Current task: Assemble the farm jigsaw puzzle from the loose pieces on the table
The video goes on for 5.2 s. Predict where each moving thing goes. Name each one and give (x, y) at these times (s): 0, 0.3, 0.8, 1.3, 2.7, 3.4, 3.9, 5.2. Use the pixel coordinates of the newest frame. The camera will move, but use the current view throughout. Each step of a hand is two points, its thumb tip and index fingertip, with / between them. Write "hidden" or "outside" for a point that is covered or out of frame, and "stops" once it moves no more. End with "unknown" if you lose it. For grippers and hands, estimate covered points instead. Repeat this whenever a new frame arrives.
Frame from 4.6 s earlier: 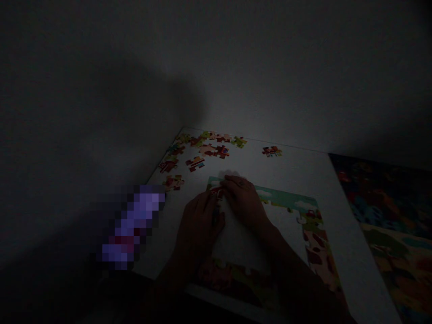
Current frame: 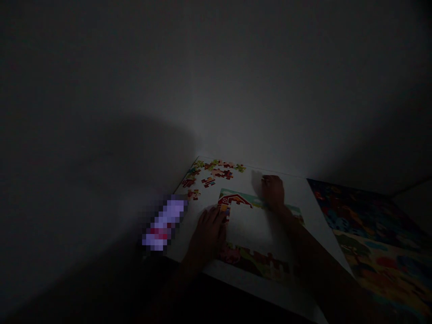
red and orange barn window puzzle piece: (209, 181) (207, 183) (236, 199) (243, 206) (234, 205) (236, 205) hidden hidden
left hand: (223, 225)/(227, 213) (222, 225)/(226, 213) (223, 225)/(227, 214) (222, 224)/(226, 215) (222, 225)/(227, 214) (222, 225)/(226, 214) (238, 203)/(239, 194) (240, 204)/(240, 194)
right hand: (260, 181)/(258, 177) (209, 187)/(206, 178) (236, 194)/(237, 195) (244, 201)/(249, 201) (234, 205)/(235, 200) (264, 190)/(260, 189) (268, 194)/(266, 191) (189, 183)/(194, 175)

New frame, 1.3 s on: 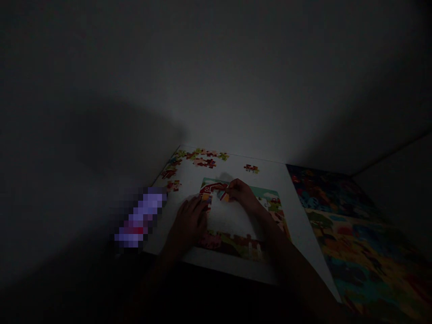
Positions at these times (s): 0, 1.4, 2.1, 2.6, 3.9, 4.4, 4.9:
red barn puzzle piece with white lines: (169, 174) (169, 174) (169, 174) (169, 174) (171, 174) (177, 172) (184, 169)
left hand: (204, 214)/(208, 204) (204, 214)/(209, 204) (204, 215)/(208, 204) (219, 192)/(221, 182) (223, 193)/(223, 183) (222, 190)/(221, 181) (219, 189)/(222, 181)
right hand: (225, 190)/(231, 189) (216, 194)/(217, 189) (245, 177)/(241, 177) (249, 181)/(247, 179) (169, 175)/(175, 166) (166, 175)/(174, 164) (187, 167)/(188, 167)

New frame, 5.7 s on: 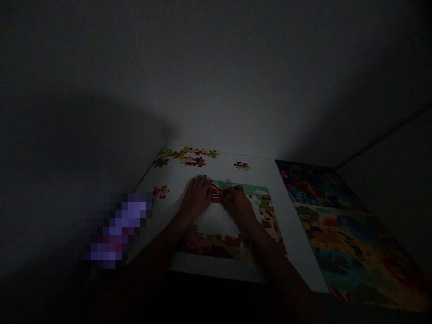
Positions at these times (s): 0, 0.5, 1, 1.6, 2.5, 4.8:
left hand: (210, 190)/(212, 181) (214, 192)/(212, 181) (214, 191)/(211, 181) (209, 189)/(210, 180) (222, 184)/(224, 179) unknown
right hand: (223, 196)/(223, 193) (223, 199)/(221, 196) (227, 196)/(224, 195) (263, 169)/(258, 168) (243, 170)/(246, 164) (178, 164)/(182, 160)

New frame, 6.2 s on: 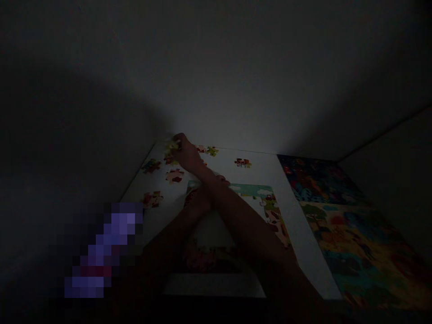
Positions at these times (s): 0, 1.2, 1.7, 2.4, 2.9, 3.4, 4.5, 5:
yellow-green field puzzle piece: (173, 146) (235, 198) (235, 200) (240, 200) stops
left hand: (224, 191)/(228, 186) (225, 190)/(228, 186) (228, 193)/(231, 189) (235, 201)/(241, 192) (236, 204)/(241, 195) (238, 209)/(242, 191) stops
right hand: (173, 150)/(173, 142) (240, 202)/(239, 197) (244, 201)/(239, 194) (236, 191)/(228, 192) (267, 169)/(262, 169) (261, 172)/(259, 172) (260, 171)/(259, 173) (225, 149)/(223, 149)

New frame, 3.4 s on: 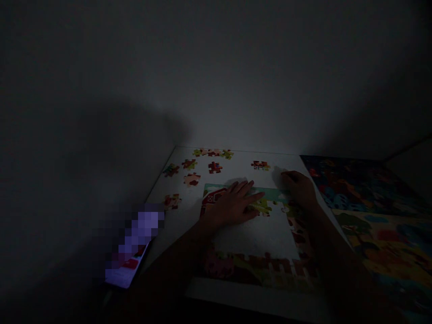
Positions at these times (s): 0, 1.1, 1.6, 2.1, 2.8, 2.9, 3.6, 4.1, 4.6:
lime green puzzle piece: (227, 154) (227, 154) (227, 154) (245, 169) (282, 201) (283, 201) (278, 204) (272, 203) (276, 205)
right hand: (282, 175)/(280, 175) (281, 174)/(280, 176) (241, 151)/(240, 152) unknown

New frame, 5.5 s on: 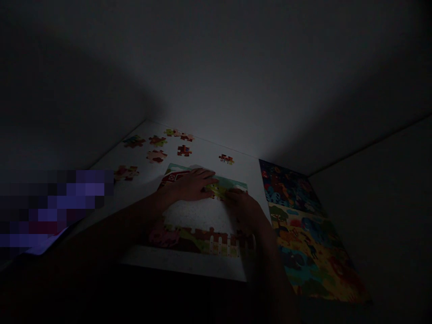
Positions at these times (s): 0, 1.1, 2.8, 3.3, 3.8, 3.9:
left hand: (212, 194)/(216, 182) (154, 206)/(161, 195) (155, 217)/(162, 203) (161, 217)/(164, 201) (156, 212)/(165, 198) (154, 211)/(165, 197)
right hand: (227, 199)/(222, 199) (241, 229)/(237, 217) (226, 162)/(227, 160) (228, 161)/(227, 158) (118, 157)/(118, 150) (117, 154)/(119, 148)

